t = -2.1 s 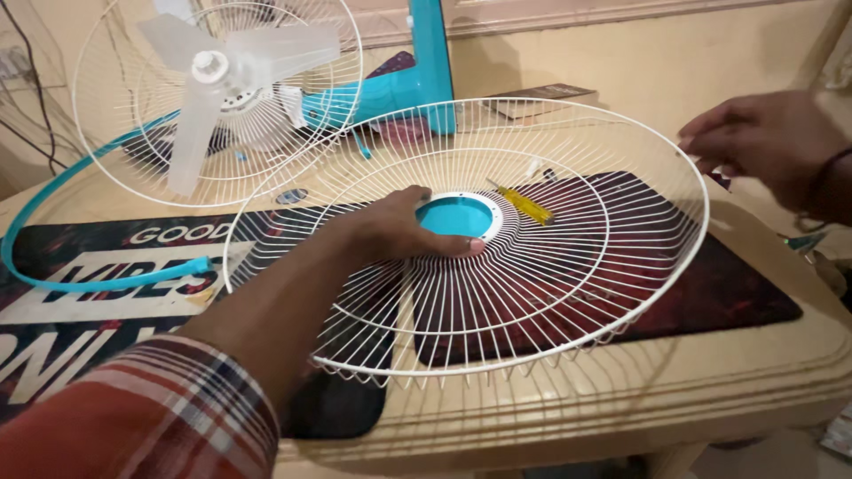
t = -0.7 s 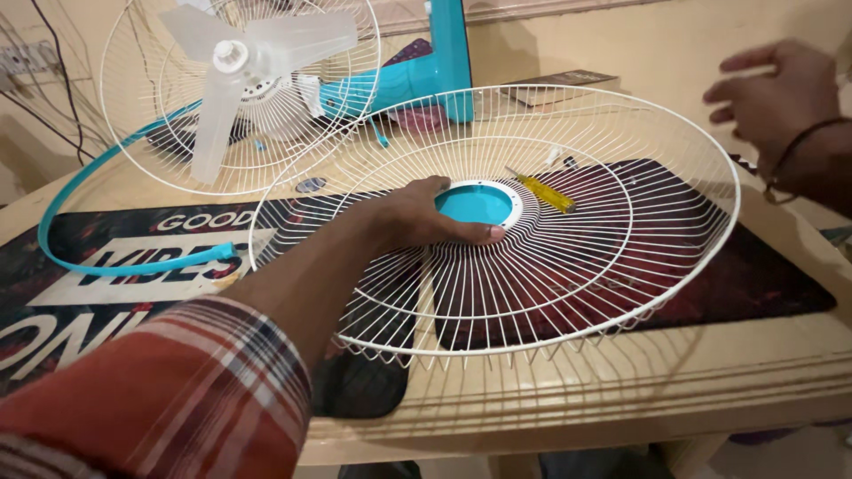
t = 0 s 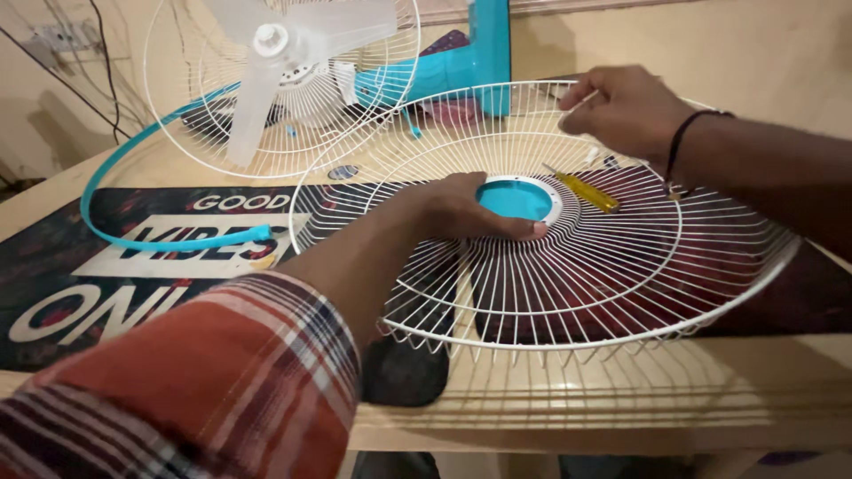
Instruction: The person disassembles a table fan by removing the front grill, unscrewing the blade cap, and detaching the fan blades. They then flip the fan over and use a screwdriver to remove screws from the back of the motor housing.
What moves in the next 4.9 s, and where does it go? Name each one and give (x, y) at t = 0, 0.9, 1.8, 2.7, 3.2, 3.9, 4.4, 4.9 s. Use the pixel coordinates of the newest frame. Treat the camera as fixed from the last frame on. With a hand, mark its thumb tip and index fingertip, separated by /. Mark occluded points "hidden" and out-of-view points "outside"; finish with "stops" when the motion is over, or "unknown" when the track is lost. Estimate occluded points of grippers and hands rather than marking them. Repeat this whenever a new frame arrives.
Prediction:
white wire front grill: (522, 208) (520, 203) (525, 209) (527, 203) (523, 205) (521, 203) (539, 161) (540, 152)
yellow screwdriver: (584, 190) (594, 197) (801, 108) (706, 172) (698, 177) stops
left hand: (535, 240)/(482, 195) (414, 169)/(386, 140) (514, 220)/(480, 176) (521, 217)/(482, 184) (512, 218)/(472, 174) (358, 161)/(297, 130) (312, 173)/(324, 176) (490, 228)/(466, 205)
right hand: (565, 131)/(567, 112) (572, 192)/(585, 173) (764, 99)/(771, 99) (718, 147)/(714, 165) (744, 83)/(731, 122) (722, 128)/(711, 147) (756, 106)/(741, 127) (767, 102)/(747, 124)

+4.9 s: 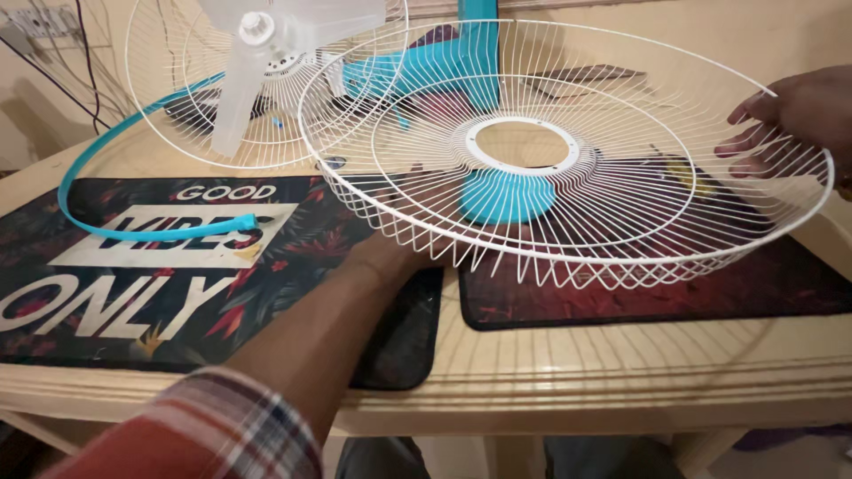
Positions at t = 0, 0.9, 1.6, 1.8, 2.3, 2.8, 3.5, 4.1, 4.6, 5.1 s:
white wire front grill: (532, 149) (524, 162) (509, 191) (510, 191) (509, 198) (511, 196) (519, 196) (521, 195) (490, 173) (419, 180)
turquoise round grill cap: (507, 196) (281, 158) (351, 107) (412, 141) (456, 150) (465, 171) (460, 177) (460, 177) (428, 151) (354, 161)
left hand: (486, 222)/(462, 200) (314, 176)/(244, 154) (375, 143)/(316, 90) (430, 182)/(385, 113) (480, 186)/(433, 103) (483, 201)/(438, 134) (439, 169)/(403, 136) (324, 171)/(311, 186) (268, 150)/(272, 153) (123, 179)/(155, 184)
right hand: (754, 101)/(735, 122) (731, 117)/(719, 138) (712, 126)/(700, 146) (712, 131)/(701, 148) (706, 134)/(695, 151) (700, 136)/(704, 153) (710, 141)/(716, 165) (727, 130)/(716, 141) (704, 111)/(689, 120) (619, 104)/(611, 115)

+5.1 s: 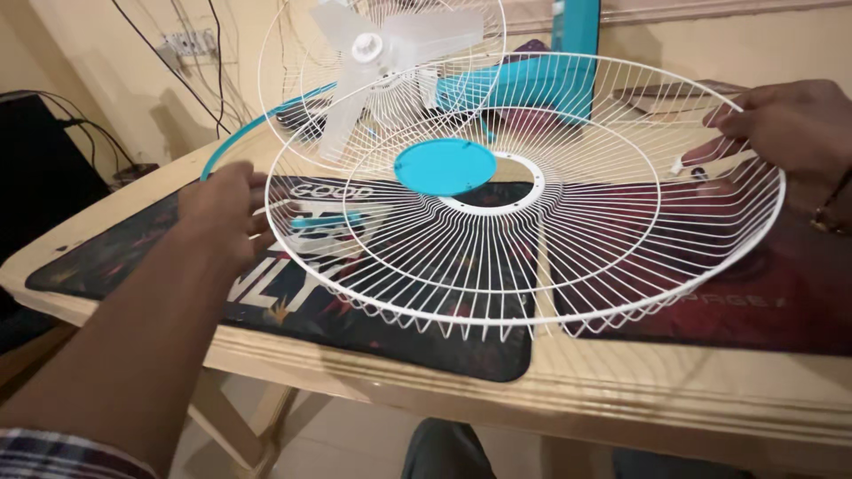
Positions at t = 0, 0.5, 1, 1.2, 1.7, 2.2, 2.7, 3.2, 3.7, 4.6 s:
white wire front grill: (503, 186) (526, 186) (542, 188) (548, 189) (563, 193) (539, 176) (501, 177) (434, 174) (287, 166) (216, 185)
turquoise round grill cap: (445, 166) (468, 167) (484, 167) (490, 167) (507, 169) (482, 151) (447, 158) (391, 159) (242, 162) (165, 191)
left hand: (256, 174)/(277, 179) (280, 140)/(324, 183) (346, 185)/(362, 192) (341, 168)/(365, 191) (369, 172)/(379, 196) (322, 163)/(354, 184) (288, 178)/(325, 195) (231, 189)/(263, 203) (65, 230)/(100, 228) outside/(50, 269)
right hand: (728, 116)/(717, 128) (749, 121)/(735, 127) (780, 124)/(763, 131) (791, 141)/(774, 142) (811, 152)/(793, 158) (808, 110)/(764, 160) (756, 96)/(706, 145) (660, 95)/(636, 144) (523, 133)/(519, 143) (425, 121)/(433, 142)

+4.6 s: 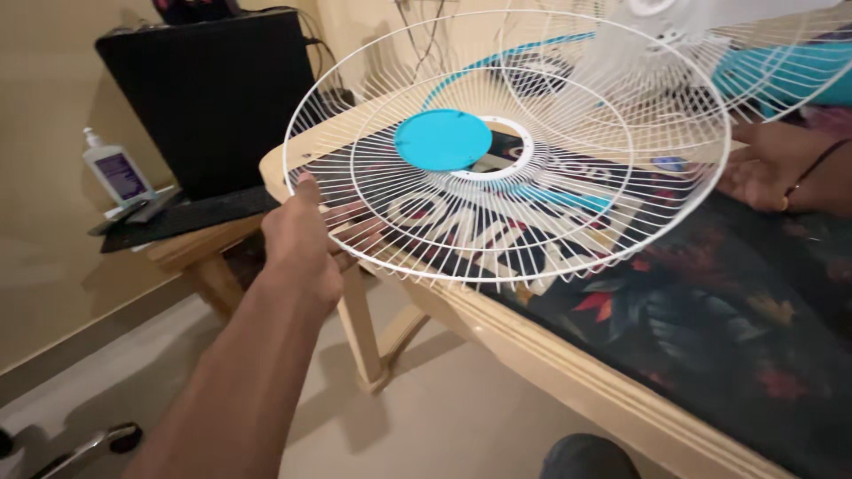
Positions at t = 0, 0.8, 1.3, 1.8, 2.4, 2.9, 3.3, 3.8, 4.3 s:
white wire front grill: (493, 146) (501, 176) (499, 167) (497, 163) (444, 141) (398, 130) (377, 122) (409, 120) (495, 120)
turquoise round grill cap: (443, 140) (452, 161) (449, 152) (450, 151) (406, 137) (366, 132) (349, 128) (383, 123) (471, 124)
turquoise table fan with rear grill: (703, 67) (708, 72) (708, 68) (706, 76) (716, 70) (733, 86) (751, 77) (793, 85) (805, 92)
translucent three-blade propeller: (652, 13) (658, 17) (661, 10) (658, 17) (664, 11) (681, 24) (704, 12) (747, 19) (762, 29)
white blade cap nut: (651, 4) (657, 7) (659, 1) (658, 7) (664, 1) (681, 13) outside (752, 5) (766, 14)
left hand: (305, 179)/(329, 187) (299, 183)/(328, 199) (300, 176)/(325, 191) (309, 177)/(334, 190) (282, 180)/(304, 195) (258, 184)/(283, 194) (246, 184)/(280, 193) (298, 149)/(321, 163) (404, 117)/(413, 152)
right hand: (716, 124)/(706, 151) (712, 135)/(690, 151) (717, 179)/(699, 164) (730, 132)/(712, 146) (750, 141)/(733, 153) (776, 154)/(749, 168) (825, 152)/(801, 172) outside/(848, 185) outside

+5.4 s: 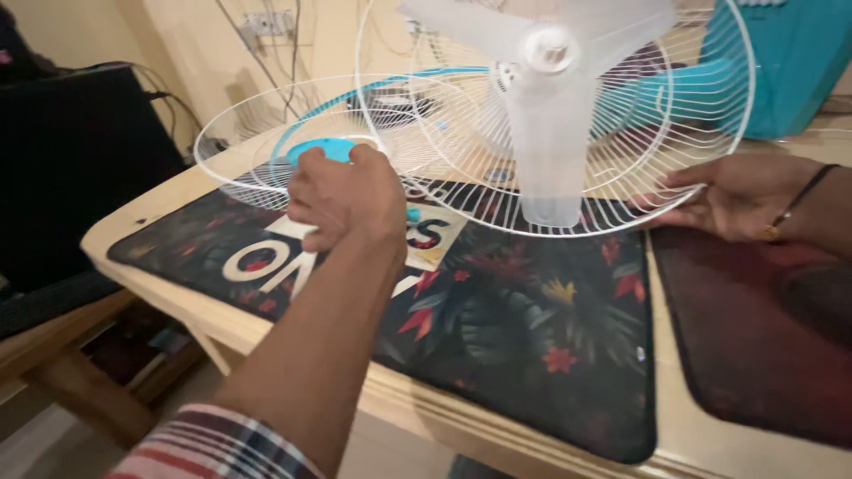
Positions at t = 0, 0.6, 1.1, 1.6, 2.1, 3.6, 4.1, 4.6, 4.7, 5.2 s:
turquoise table fan with rear grill: (592, 104) (591, 112) (600, 103) (624, 103) (643, 110) (640, 89) stops
translucent three-blade propeller: (549, 59) (548, 67) (552, 60) (584, 58) (605, 65) (606, 49) (603, 57) stops
white blade cap nut: (550, 48) (547, 56) (555, 50) (588, 50) (610, 57) (607, 48) (607, 48) (599, 55) stops
left hand: (354, 156)/(316, 158) (407, 170)/(382, 177) (430, 172)/(419, 175) (432, 177)/(424, 178) (431, 196)/(427, 200) (572, 55)/(542, 33) (573, 74)/(531, 50) (568, 82)/(534, 50) stops
right hand: (668, 177)/(653, 184) (821, 106)/(807, 129) (703, 160)/(689, 168) (762, 165)/(748, 163) (797, 197)/(784, 186) (756, 140)/(742, 127) (712, 84)/(717, 69) (623, 51)/(615, 26) (625, 53)/(616, 27) (613, 11)/(627, 47)

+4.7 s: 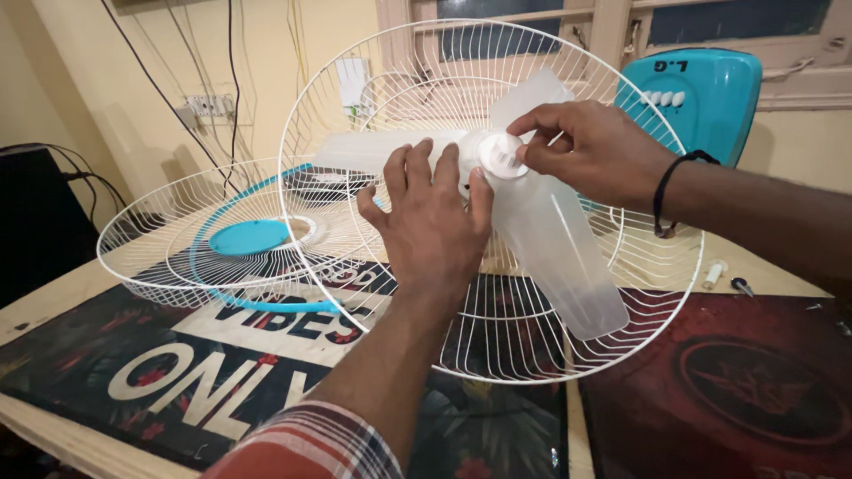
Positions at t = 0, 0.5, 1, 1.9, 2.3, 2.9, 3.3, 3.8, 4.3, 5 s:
left hand: (478, 180)/(450, 151) (476, 181)/(448, 153) (477, 181)/(449, 152) (475, 183)/(448, 152) (454, 170)/(454, 144) (469, 137)/(474, 121) (525, 166)/(504, 118) (530, 163)/(483, 151) (530, 151)/(482, 154) (522, 170)/(488, 114)
right hand: (523, 157)/(517, 134) (510, 124)/(528, 150) (482, 151)/(519, 137) (483, 155)/(516, 136) (553, 142)/(565, 104) (576, 162)/(578, 147) (585, 164)/(585, 151) (585, 166)/(588, 156) (583, 164)/(585, 150) (587, 177)/(589, 163)

